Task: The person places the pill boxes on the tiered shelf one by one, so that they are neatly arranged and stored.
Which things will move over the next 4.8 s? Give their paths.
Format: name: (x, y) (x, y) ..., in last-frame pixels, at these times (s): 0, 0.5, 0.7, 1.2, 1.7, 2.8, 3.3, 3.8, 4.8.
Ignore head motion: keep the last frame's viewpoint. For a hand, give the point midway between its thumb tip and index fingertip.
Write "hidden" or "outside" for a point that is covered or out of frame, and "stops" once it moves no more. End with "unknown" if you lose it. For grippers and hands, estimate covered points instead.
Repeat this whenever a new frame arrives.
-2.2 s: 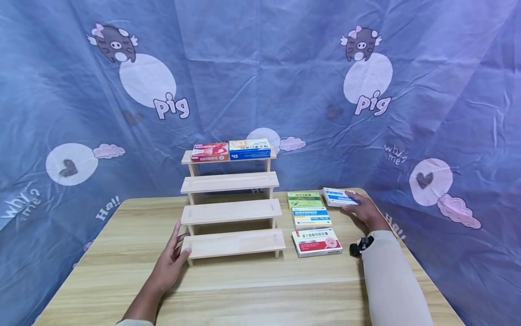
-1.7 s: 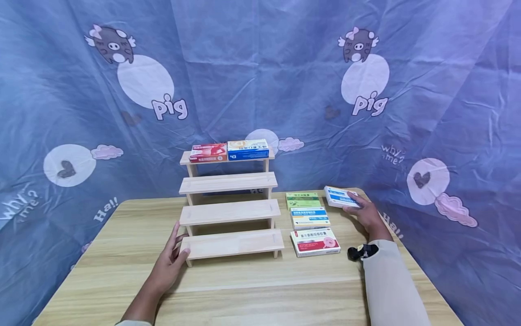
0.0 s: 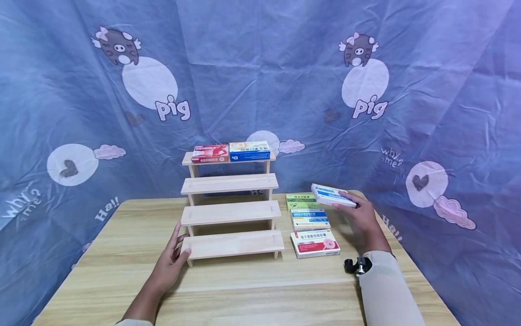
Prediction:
white and blue pill box: (333, 196) (324, 191) (320, 187) (302, 184) (283, 181) (248, 182) (229, 182) (218, 183) (209, 183)
right hand: (345, 198) (336, 193) (330, 190) (312, 187) (293, 187) (256, 189) (235, 187) (224, 188) (213, 186)

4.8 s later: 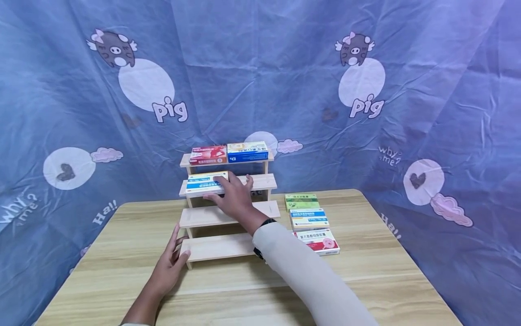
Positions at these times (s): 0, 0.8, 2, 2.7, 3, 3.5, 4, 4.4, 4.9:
right hand: (212, 187) (215, 183) (234, 191) (269, 195) (280, 197) (294, 204) (300, 213) (307, 219) (321, 221)

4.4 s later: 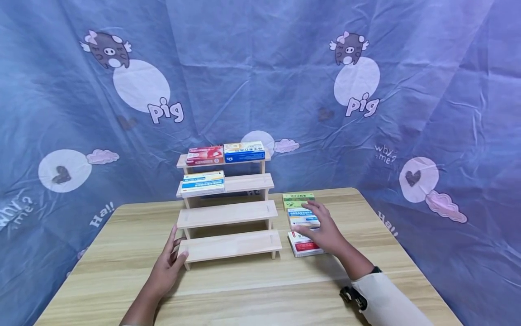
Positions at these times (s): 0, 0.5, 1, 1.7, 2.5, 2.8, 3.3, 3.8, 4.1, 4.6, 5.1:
right hand: (304, 218) (318, 220) (328, 219) (333, 231) (332, 239) (332, 241) (333, 244) (331, 248) (331, 248) (332, 248) (333, 244)

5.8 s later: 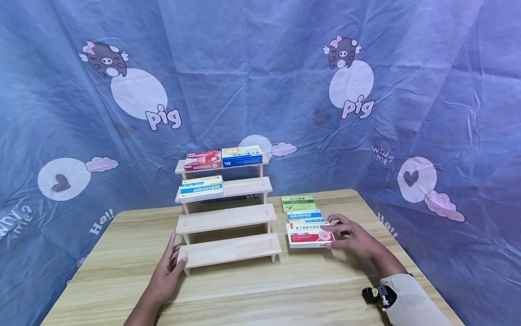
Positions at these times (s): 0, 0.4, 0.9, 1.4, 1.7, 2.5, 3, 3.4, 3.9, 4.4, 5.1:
white and red pill box: (311, 235) (310, 224) (311, 215) (310, 213) (307, 215) (292, 212) (279, 198) (270, 187) (258, 183) (252, 181) (247, 183)
right hand: (331, 240) (332, 230) (333, 223) (332, 221) (331, 222) (316, 217) (302, 200) (292, 188) (280, 182) (272, 180) (268, 181)

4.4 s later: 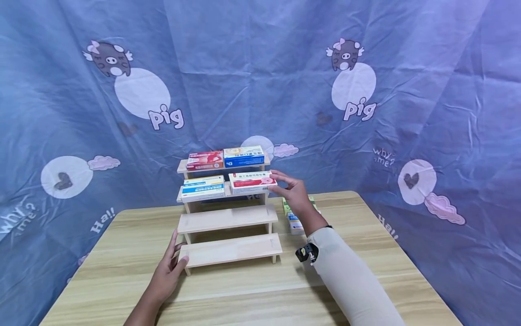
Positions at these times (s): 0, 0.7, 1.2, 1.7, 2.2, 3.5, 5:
right hand: (274, 181) (269, 182) (267, 182) (267, 184) (268, 183) (297, 190) (310, 204)

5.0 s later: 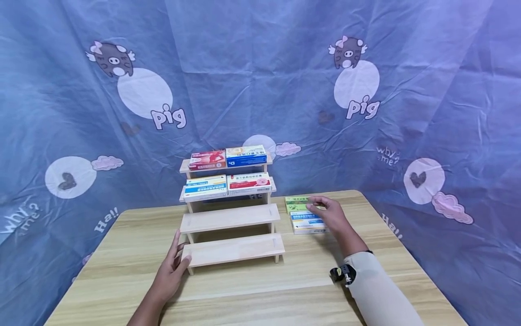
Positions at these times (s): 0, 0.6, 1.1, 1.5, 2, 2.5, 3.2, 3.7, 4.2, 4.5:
right hand: (313, 203) (320, 206) (322, 209) (326, 211) (328, 215) (326, 218) (324, 222) stops

